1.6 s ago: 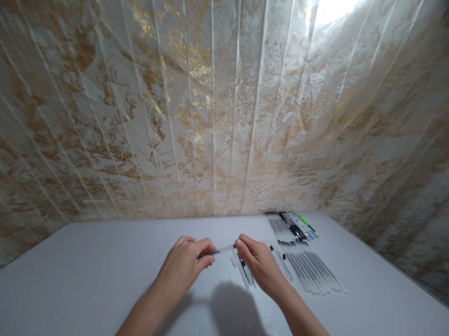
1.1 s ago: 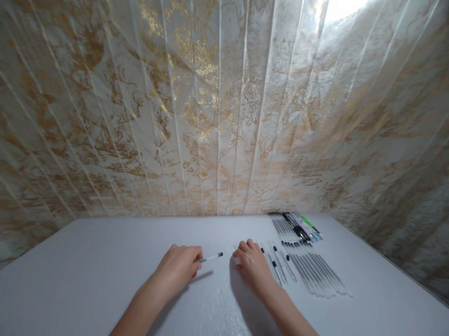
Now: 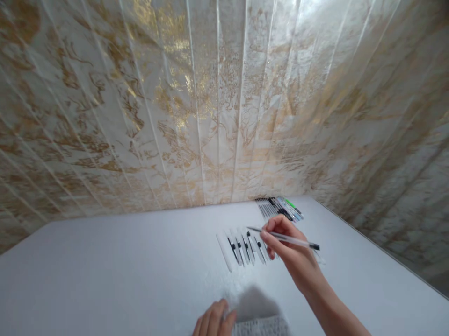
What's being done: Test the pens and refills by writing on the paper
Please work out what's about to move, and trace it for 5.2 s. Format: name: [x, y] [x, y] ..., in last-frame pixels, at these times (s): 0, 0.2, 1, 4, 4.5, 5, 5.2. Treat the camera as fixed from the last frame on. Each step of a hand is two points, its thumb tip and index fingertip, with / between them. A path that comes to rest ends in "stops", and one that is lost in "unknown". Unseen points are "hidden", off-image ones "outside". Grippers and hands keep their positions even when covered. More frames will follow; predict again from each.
clear pen with black end: [284, 238] [285, 268] [269, 290] [319, 249] stops
paper with handwriting: hidden [216, 310] [209, 292] hidden [206, 309] stops
clear pen barrel: [224, 253] [224, 253] [224, 253] [224, 253] [223, 257] [202, 241] [201, 241]
black ink refill: [233, 251] [233, 251] [233, 251] [233, 251] [233, 251] [225, 242] [220, 241]
right hand: [262, 230]/[266, 233] [264, 261]/[257, 262] [245, 289]/[250, 298] [319, 241]/[312, 243] [274, 234]/[270, 237] [233, 243]/[230, 243] [227, 242]/[224, 243]

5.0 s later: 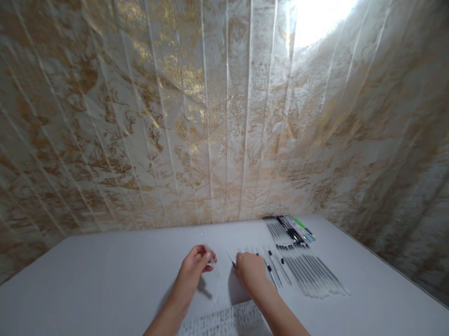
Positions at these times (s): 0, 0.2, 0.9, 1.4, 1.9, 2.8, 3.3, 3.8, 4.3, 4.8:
clear pen barrel: [211, 261] [210, 262] [203, 261] [199, 257] [204, 259] stops
black ink refill: [234, 263] [229, 263] [223, 251] hidden hidden hidden hidden hidden hidden hidden
black pen end plug: [243, 268] [243, 268] [243, 268] [237, 259] [231, 250] [223, 254] [224, 256] stops
left hand: [211, 252]/[211, 253] [206, 257]/[206, 252] [205, 260]/[208, 257] [200, 257]/[203, 253] [206, 257]/[207, 257] [208, 258]/[207, 258] stops
right hand: [242, 265]/[239, 265] [236, 263]/[233, 265] [226, 250]/[227, 254] [232, 314]/[224, 305] [231, 255]/[230, 254] [224, 259]/[224, 260] [224, 258]/[227, 267] [226, 259]/[228, 265] [226, 259]/[223, 259] [227, 260]/[227, 264]

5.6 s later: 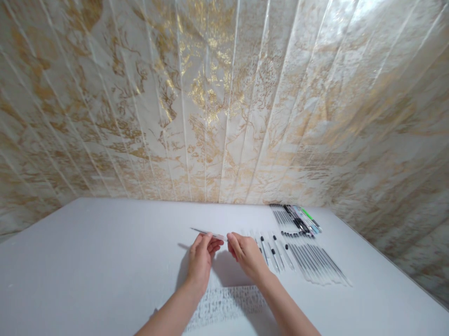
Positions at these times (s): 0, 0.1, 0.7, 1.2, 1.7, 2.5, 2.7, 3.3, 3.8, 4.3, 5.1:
clear pen barrel: [210, 234] [210, 234] [209, 235] [210, 235] [209, 237] [210, 236] [210, 236] [217, 235] [290, 243] [296, 307] [293, 311]
black pen end plug: hidden hidden hidden hidden hidden [229, 240] [231, 237] [238, 227] [274, 263] [322, 312] [318, 316]
left hand: [213, 233]/[213, 238] [212, 233]/[212, 238] [212, 233]/[213, 237] [212, 235]/[212, 237] [213, 235]/[213, 238] [214, 235]/[214, 238] [214, 235]/[214, 238] [219, 236]/[224, 241] [249, 301]/[249, 275] [245, 320]/[250, 303] outside/[252, 302]
right hand: [229, 234]/[231, 252] [227, 236]/[228, 247] [226, 237]/[228, 244] [224, 238]/[228, 247] [225, 237]/[230, 248] [231, 232]/[233, 249] [228, 235]/[232, 247] [238, 223]/[236, 241] [287, 235]/[270, 240] [266, 301]/[270, 307] [267, 303]/[272, 315]

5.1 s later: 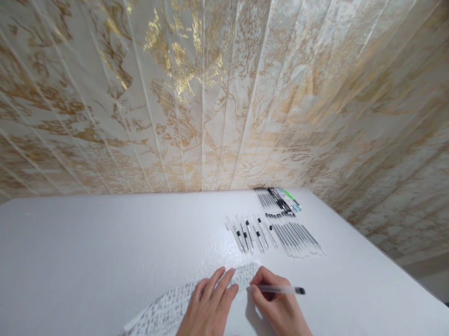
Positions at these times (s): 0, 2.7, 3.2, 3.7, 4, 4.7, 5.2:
paper with handwriting: [206, 306] hidden hidden [254, 294] [231, 299] stops
clear pen barrel: [277, 289] hidden [332, 230] [317, 239] stops
clear pen barrel: [234, 236] [234, 236] [234, 236] [234, 236] [234, 236] [196, 224] [197, 231]
black ink refill: [240, 240] [240, 240] [240, 240] [240, 240] [240, 240] [234, 228] [232, 222]

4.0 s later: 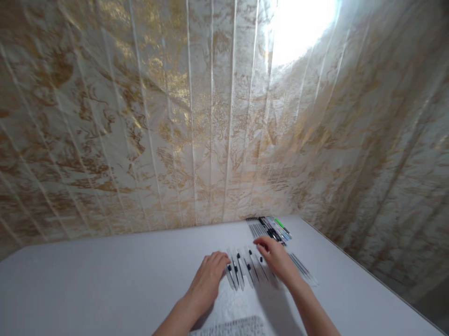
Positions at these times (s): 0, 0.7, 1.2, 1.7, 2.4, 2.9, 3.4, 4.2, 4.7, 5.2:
clear pen barrel: [226, 271] [189, 260] [190, 268] [192, 267] [192, 267] [196, 267] stops
black ink refill: [232, 275] [226, 263] [222, 255] [217, 252] [206, 260] hidden hidden hidden hidden hidden
black pen end plug: [229, 268] [229, 268] [229, 268] [229, 268] [229, 268] [230, 265] [211, 263] [215, 264] stops
left hand: [216, 275]/[233, 268] [188, 253]/[191, 250] [189, 266]/[189, 270] [190, 268]/[191, 270] [190, 266]/[191, 269] [194, 265]/[194, 270] stops
right hand: [261, 246]/[255, 245] [233, 272]/[231, 271] [224, 265]/[221, 269] [211, 256]/[212, 262] [236, 264]/[228, 260] [233, 265]/[228, 266] [214, 264]/[210, 265] [216, 255]/[219, 274] [213, 258]/[216, 272] [214, 256]/[219, 275]

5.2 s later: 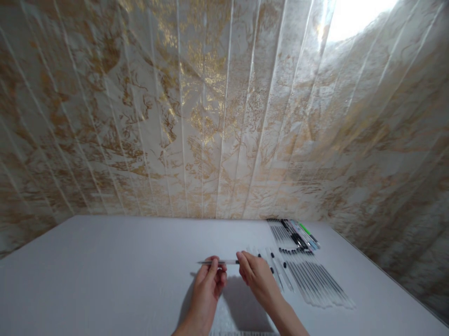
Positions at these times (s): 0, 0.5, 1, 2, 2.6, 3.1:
paper with handwriting: [239, 334] [239, 334] [239, 334] [239, 334] [231, 318] [230, 315]
clear pen barrel: [218, 262] [223, 250] [234, 243] outside [298, 320] [302, 326]
black pen end plug: [238, 262] [244, 249] [259, 241] outside [325, 323] [329, 331]
clear pen cap: hidden hidden hidden [247, 256] [262, 332] outside
left hand: [220, 260]/[218, 262] [224, 249]/[223, 250] [237, 244]/[235, 246] [250, 263]/[250, 256] outside/[260, 320] outside
right hand: [239, 253]/[242, 273] [246, 244]/[248, 264] [260, 247]/[259, 263] [262, 329]/[261, 332] [275, 317]/[282, 329] [277, 317]/outside

